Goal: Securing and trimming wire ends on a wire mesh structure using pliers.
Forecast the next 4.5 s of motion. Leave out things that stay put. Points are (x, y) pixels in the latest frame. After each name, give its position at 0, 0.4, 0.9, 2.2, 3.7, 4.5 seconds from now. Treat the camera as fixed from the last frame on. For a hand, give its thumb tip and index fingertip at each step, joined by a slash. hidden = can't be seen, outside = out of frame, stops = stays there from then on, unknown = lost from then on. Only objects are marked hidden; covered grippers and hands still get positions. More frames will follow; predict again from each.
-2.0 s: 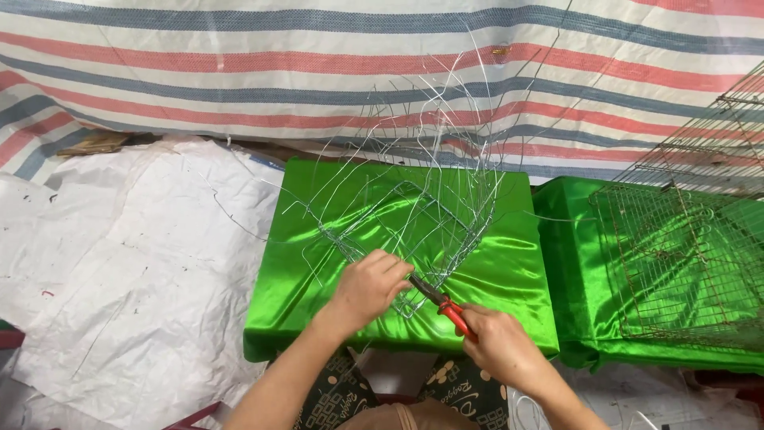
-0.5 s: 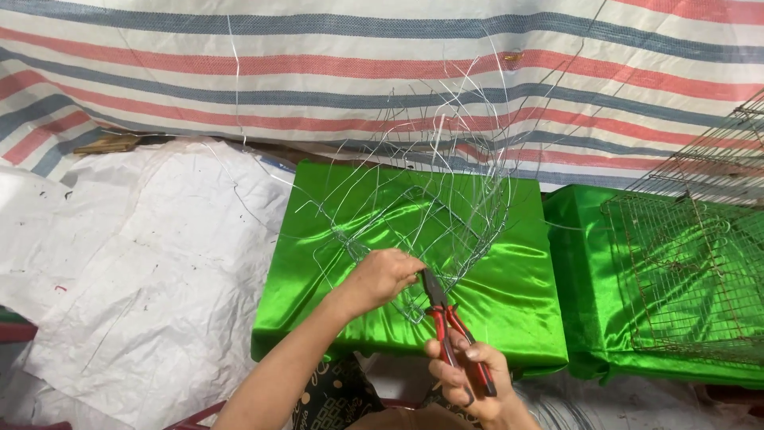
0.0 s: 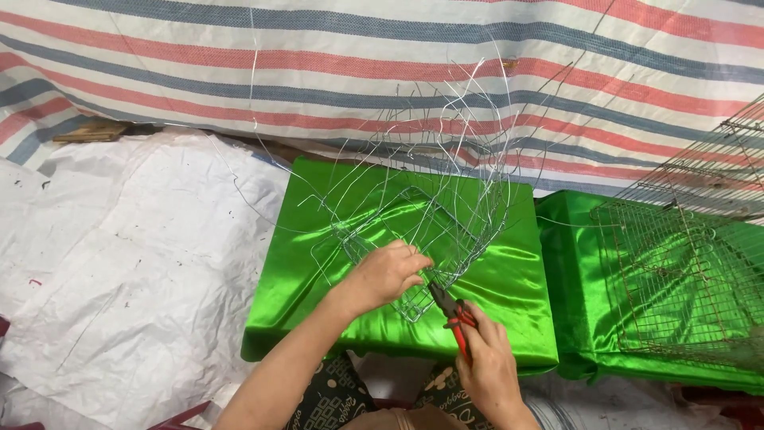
red-handled pliers: (455, 317) (456, 309) (460, 308) (451, 321) (444, 307) (424, 314)
unfinished silver wire mesh basket: (420, 225) (412, 222) (408, 221) (420, 223) (419, 222) (436, 216)
left hand: (420, 283)/(429, 263) (422, 276)/(424, 271) (416, 270)/(420, 275) (421, 280)/(428, 259) stops
right hand: (466, 351)/(456, 319) (454, 342)/(461, 315) (458, 348)/(459, 329) (449, 379)/(434, 324) (442, 356)/(435, 338) (411, 356)/(422, 355)

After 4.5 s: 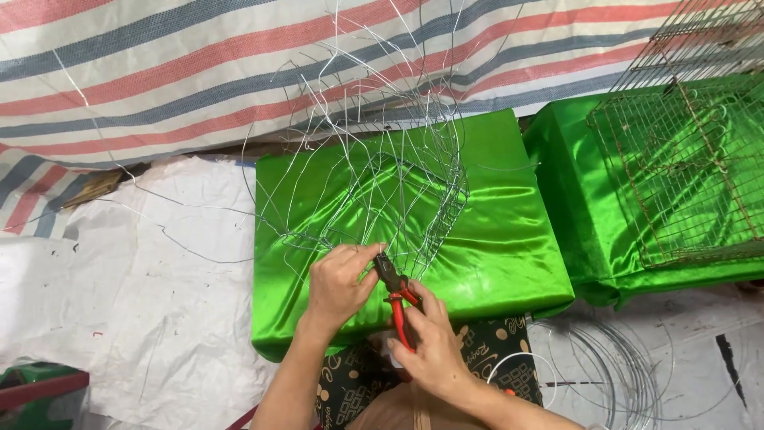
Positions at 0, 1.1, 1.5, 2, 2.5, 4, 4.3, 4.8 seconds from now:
left hand: (373, 263)/(382, 245) (372, 261)/(381, 245) (344, 244)/(345, 219) (376, 223)/(384, 229) (371, 228)/(381, 232) (365, 238)/(375, 240) (365, 239)/(375, 242) (368, 236)/(381, 239)
right hand: (391, 343)/(404, 339) (397, 341)/(405, 338) (403, 335)/(406, 330) (391, 352)/(393, 336) (388, 353)/(386, 333) (393, 356)/(391, 344) (394, 356)/(388, 348) (392, 348)/(388, 339)

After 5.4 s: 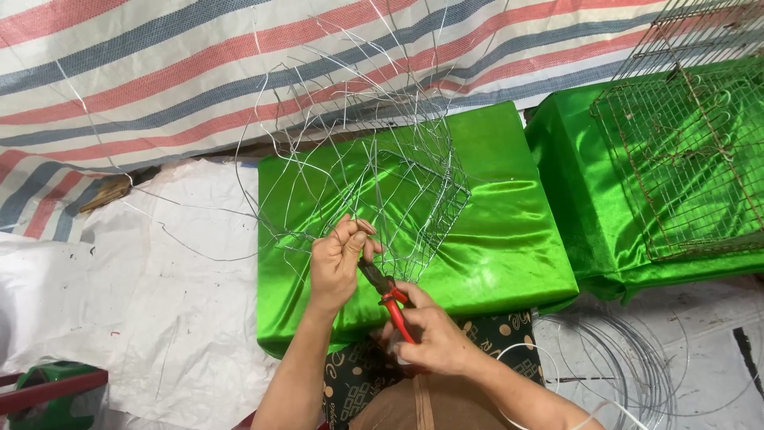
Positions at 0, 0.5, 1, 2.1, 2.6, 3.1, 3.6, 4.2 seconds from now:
red-handled pliers: (390, 297) (390, 303) (387, 300) (423, 311) (493, 291) (452, 303) (432, 303) (416, 302)
unfinished silver wire mesh basket: (382, 189) (386, 188) (382, 189) (373, 208) (339, 238) (359, 223) (353, 218) (352, 218)
left hand: (364, 232)/(374, 238) (362, 229)/(374, 239) (363, 232)/(379, 235) (377, 229)/(364, 183) (336, 303)/(330, 292) (393, 262)/(372, 261) (372, 257)/(369, 250) (369, 263)/(373, 259)
right hand: (398, 351)/(389, 344) (394, 359)/(385, 346) (391, 351)/(384, 342) (432, 361)/(421, 352) (491, 332)/(485, 319) (480, 317)/(463, 301) (457, 357)/(433, 310) (425, 354)/(412, 317)

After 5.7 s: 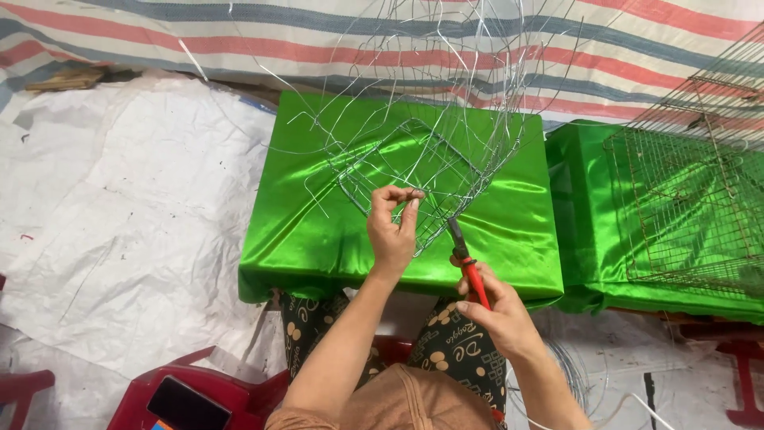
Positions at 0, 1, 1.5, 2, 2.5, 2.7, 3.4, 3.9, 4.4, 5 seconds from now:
red-handled pliers: (467, 263) (503, 233) stops
left hand: (413, 200)/(407, 193) (402, 254)/(399, 244) (411, 252)/(413, 248) (416, 257)/(416, 252) (418, 225)/(392, 205) (402, 218)/(382, 204) (406, 206)/(397, 195) (411, 198)/(411, 187) (390, 191)/(391, 180) (390, 251)/(387, 238)
right hand: (456, 307)/(458, 297) (492, 254)/(508, 245) (433, 256)/(427, 254) (415, 255)/(416, 259) (418, 256)/(419, 261) (419, 255)/(419, 261) (420, 257)/(422, 264) stops

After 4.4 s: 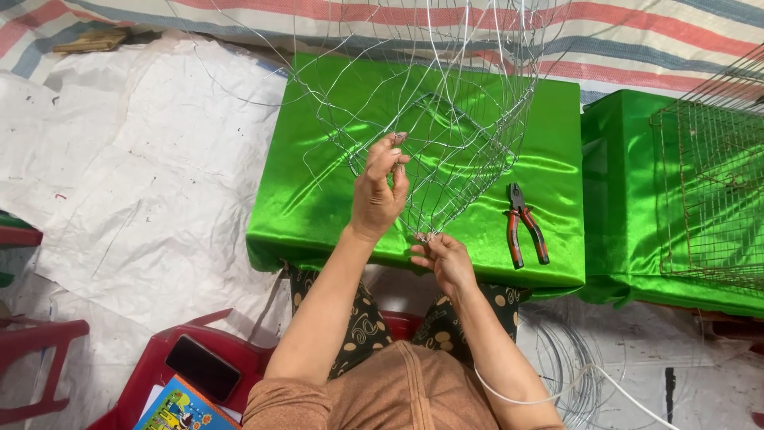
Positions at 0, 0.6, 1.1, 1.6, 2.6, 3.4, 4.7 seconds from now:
left hand: (398, 166)/(397, 153) (399, 228)/(396, 214) (401, 233)/(400, 214) (408, 233)/(412, 220) (414, 227)/(415, 224) (427, 249)/(424, 229) (409, 231)/(408, 200)
right hand: (431, 236)/(432, 245) (431, 237)/(433, 245) (431, 235)/(434, 244) (439, 234)/(441, 243) (438, 233)/(441, 243) (438, 233)/(440, 243) (446, 228)/(447, 236)

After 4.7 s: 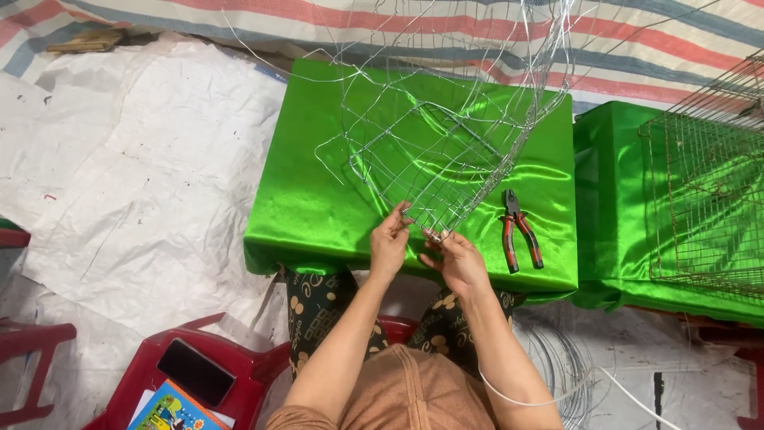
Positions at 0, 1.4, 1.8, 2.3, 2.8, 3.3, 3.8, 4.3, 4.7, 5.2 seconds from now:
left hand: (408, 235)/(407, 205) (406, 157)/(407, 143) (424, 171)/(423, 177) (431, 183)/(435, 175) (431, 187)/(445, 169) (437, 191)/(449, 177) (439, 185)/(440, 178) (427, 197)/(417, 194) (449, 182)/(436, 164) (430, 177)/(440, 162)
right hand: (444, 233)/(446, 240) (440, 240)/(440, 245) (452, 243)/(450, 246) (474, 206)/(475, 178) (445, 167)/(479, 104) (439, 150)/(433, 99) (451, 157)/(464, 105) (520, 236)/(521, 232) (512, 249)/(527, 235) (507, 238)/(514, 235)

